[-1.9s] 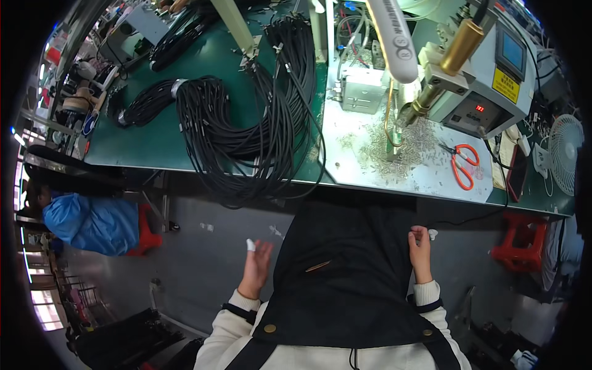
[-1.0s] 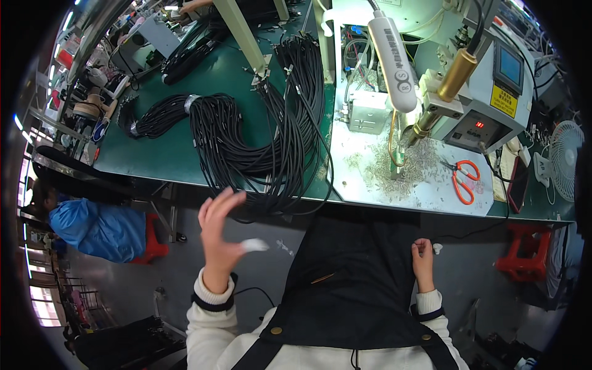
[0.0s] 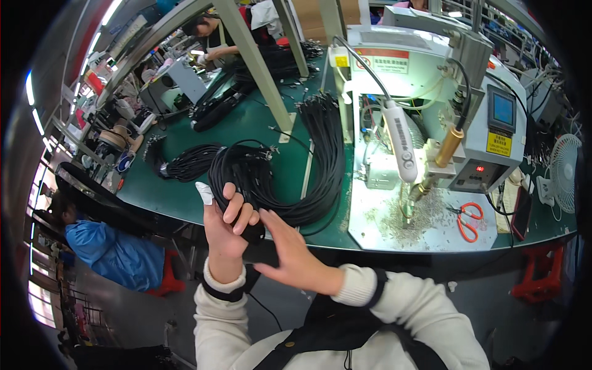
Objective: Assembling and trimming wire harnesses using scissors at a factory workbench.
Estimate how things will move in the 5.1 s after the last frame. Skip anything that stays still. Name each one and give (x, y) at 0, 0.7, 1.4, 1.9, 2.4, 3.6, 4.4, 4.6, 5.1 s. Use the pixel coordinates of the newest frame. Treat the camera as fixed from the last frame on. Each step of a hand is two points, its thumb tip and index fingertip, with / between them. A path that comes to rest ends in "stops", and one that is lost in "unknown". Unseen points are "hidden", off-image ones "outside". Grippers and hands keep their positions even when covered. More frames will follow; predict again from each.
bundle of black cables with metal connectors: (237, 190) (187, 223) (288, 251) (276, 238) (278, 235) (366, 257) (323, 241) (325, 242) (348, 248)
left hand: (209, 190)/(232, 187) (132, 174)/(135, 166) (291, 283)/(291, 256) (281, 261)/(289, 238) (285, 253)/(287, 241) (367, 280)/(375, 262) (355, 266)/(360, 251) (350, 263)/(356, 250) (357, 282)/(362, 250)
right hand: (260, 257)/(261, 222) (241, 262)/(242, 235) (294, 286)/(291, 272) (298, 272)/(295, 271) (302, 269)/(292, 255) (361, 272)/(349, 260) (346, 289)/(340, 275) (359, 291)/(357, 277) (362, 294)/(364, 291)

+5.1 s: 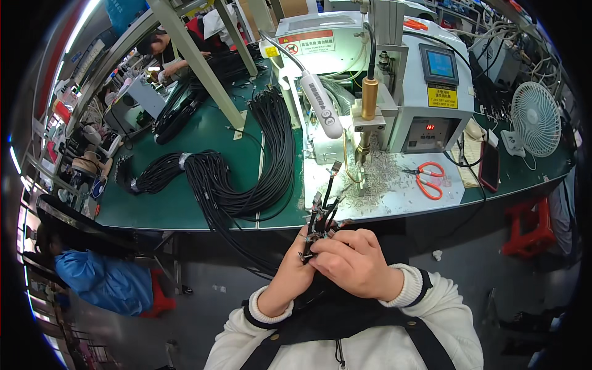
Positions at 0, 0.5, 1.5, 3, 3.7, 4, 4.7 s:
bundle of black cables with metal connectors: (316, 229) (312, 236) (320, 228) (412, 261) (268, 239) (271, 238) (301, 240)
left hand: (323, 256)/(321, 222) (325, 255)/(323, 229) (330, 255)/(332, 224) (404, 268)/(415, 247) (360, 277)/(367, 266) (361, 272)/(366, 261) (323, 244)/(326, 239)
right hand: (324, 263)/(323, 257) (327, 294)/(327, 293) (329, 262)/(323, 257) (468, 249)/(465, 217) (284, 299)/(281, 256) (294, 291)/(302, 243) (418, 197)/(418, 185)

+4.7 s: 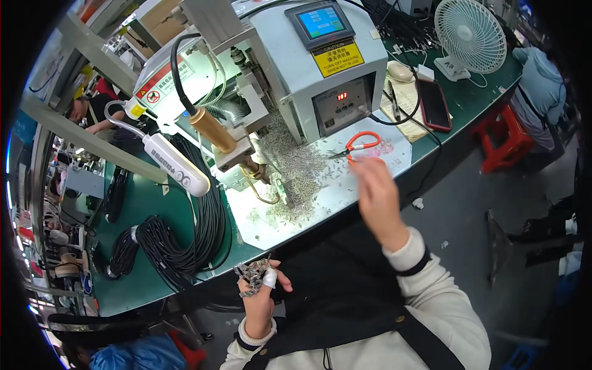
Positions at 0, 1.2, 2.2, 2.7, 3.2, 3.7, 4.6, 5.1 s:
bundle of black cables with metal connectors: (253, 276) (255, 266) (267, 278) (267, 277) (277, 278) (264, 264) (255, 252) (256, 204)
orange-handled scissors: (357, 148) (315, 258) (317, 249) (315, 251) (315, 262) (322, 253) (315, 261) (309, 194)
left hand: (275, 271)/(277, 264) (284, 272)/(279, 261) (289, 265)/(283, 259) (289, 263)/(283, 258) (296, 268)/(288, 259) (290, 263)/(282, 254) (280, 252)/(275, 244) (271, 199)/(273, 197)
right hand: (358, 180)/(352, 169) (295, 260)/(292, 248) (302, 266)/(294, 252) (306, 258)/(298, 247) (306, 258)/(300, 247) (301, 256)/(305, 251) (305, 266)/(320, 259) (297, 194)/(303, 196)

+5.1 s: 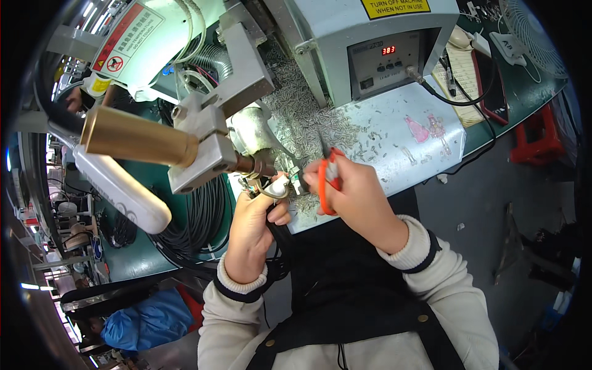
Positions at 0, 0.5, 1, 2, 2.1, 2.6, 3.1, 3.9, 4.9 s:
bundle of black cables with metal connectors: (259, 188) (261, 189) (262, 192) (258, 244) (257, 250) (284, 269) (290, 272) (261, 255) (259, 188)
orange-handled scissors: (327, 176) (310, 165) (308, 166) (329, 242) (329, 258) (330, 246) (335, 242) (324, 256) (310, 166)
left hand: (278, 181)/(281, 177) (278, 180)/(278, 180) (277, 186)/(274, 185) (289, 256)/(290, 243) (289, 255)/(287, 244) (302, 253)/(293, 244) (306, 253)/(296, 244) (295, 253)/(286, 240) (277, 182)/(279, 177)
right hand: (312, 178)/(321, 178) (298, 172)/(303, 174) (302, 172)/(301, 174) (305, 248)/(308, 236) (305, 250)/(310, 241) (305, 242)/(308, 239) (309, 237)/(313, 237) (308, 267)/(330, 253) (298, 169)/(308, 171)

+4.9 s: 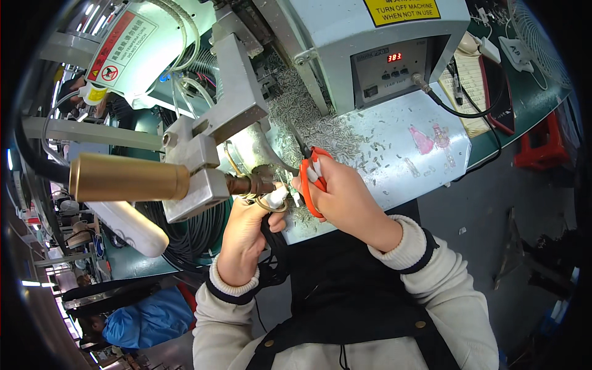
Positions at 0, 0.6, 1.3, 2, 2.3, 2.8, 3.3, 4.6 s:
bundle of black cables with metal connectors: (259, 197) (262, 201) (270, 251) (286, 267) (265, 251) (258, 260) (255, 201) (244, 214)
orange-handled scissors: (311, 176) (309, 177) (325, 232) (333, 248) (343, 250) (328, 255) (340, 200) (325, 189)
left hand: (278, 192)/(279, 187) (276, 193)/(276, 191) (298, 252)/(297, 243) (300, 252)/(292, 244) (297, 254)/(292, 243) (290, 252)/(284, 243) (280, 198)/(280, 190) (275, 215)/(279, 205)
right hand: (299, 179)/(309, 181) (301, 183)/(305, 184) (308, 243)/(306, 228) (313, 248)/(312, 240) (311, 256)/(318, 244) (311, 265)/(336, 255) (319, 205)/(330, 207) (308, 198)/(317, 197)

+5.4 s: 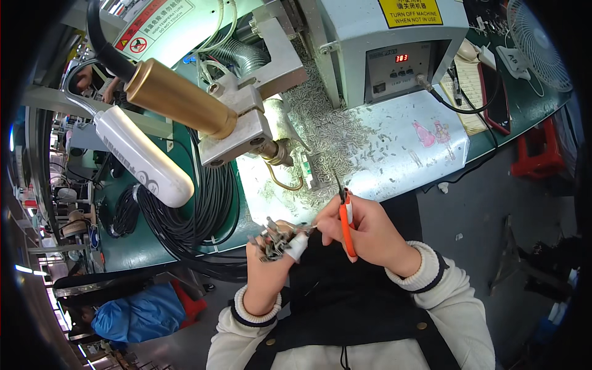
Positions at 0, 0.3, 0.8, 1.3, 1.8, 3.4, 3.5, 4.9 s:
bundle of black cables with metal connectors: (275, 242) (275, 234) (273, 254) (276, 243) (267, 244) (261, 186) (260, 189) (279, 243)
orange-handled scissors: (346, 217) (340, 236) (346, 237) (341, 231) (327, 250) (328, 172) (330, 175) (343, 226)
left hand: (304, 239)/(302, 233) (302, 242)/(299, 236) (306, 243)/(297, 237) (305, 240)/(299, 231) (300, 241)/(291, 230) (288, 188)/(289, 183) (288, 190)/(291, 185) (309, 238)/(300, 227)
right hand: (323, 223)/(322, 227) (323, 229)/(324, 220) (324, 237)/(320, 226) (323, 234)/(324, 229) (310, 261)/(334, 249) (312, 176)/(320, 178) (313, 179)/(321, 180) (322, 225)/(322, 225)

